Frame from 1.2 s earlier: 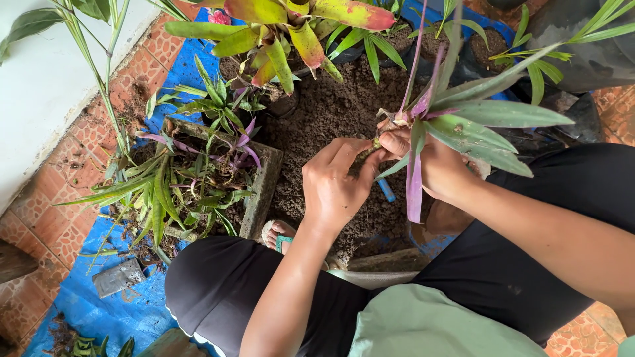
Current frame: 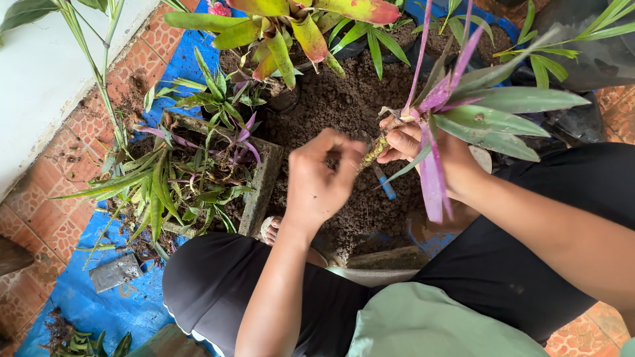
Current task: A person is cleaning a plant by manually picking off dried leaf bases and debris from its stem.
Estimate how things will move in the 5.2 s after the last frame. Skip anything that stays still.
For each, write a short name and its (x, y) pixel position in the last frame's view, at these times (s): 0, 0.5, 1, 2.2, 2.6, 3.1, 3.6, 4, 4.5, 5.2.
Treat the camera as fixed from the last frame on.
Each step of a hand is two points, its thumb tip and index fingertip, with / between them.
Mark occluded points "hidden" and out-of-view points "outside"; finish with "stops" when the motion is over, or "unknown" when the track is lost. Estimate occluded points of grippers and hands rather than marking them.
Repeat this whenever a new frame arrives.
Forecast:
purple and green leafy plant with long stem: (422, 116) (405, 110) (395, 104) (408, 105) (403, 103) (409, 105) (406, 112) (409, 109) (404, 111) (399, 114)
left hand: (350, 145)/(358, 151) (375, 143)/(363, 130) (361, 140)/(355, 134) (380, 147)/(372, 143) (381, 148)/(377, 143) (395, 143)/(371, 129) (377, 138)/(384, 136) (371, 134)/(377, 131) (372, 135)/(378, 137) (375, 142)/(377, 141)
right hand: (392, 141)/(398, 118) (397, 139)/(391, 132) (375, 153)/(372, 144) (387, 136)/(384, 130) (384, 135)/(382, 131) (392, 124)/(390, 124) (387, 130)/(383, 137) (391, 126)/(388, 132) (387, 131)/(387, 138) (385, 140)/(379, 136)

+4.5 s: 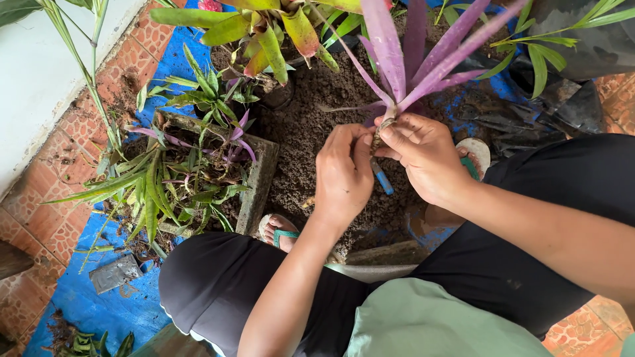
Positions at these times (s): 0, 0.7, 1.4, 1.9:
purple and green leafy plant with long stem: (397, 106) (392, 109) (392, 105) (386, 115)
left hand: (365, 132)/(371, 133) (367, 139)/(370, 138) (372, 147)/(369, 137) (369, 154)/(369, 152)
right hand: (380, 127)/(381, 134) (379, 136)/(373, 132) (387, 129)/(378, 129) (383, 143)/(375, 144)

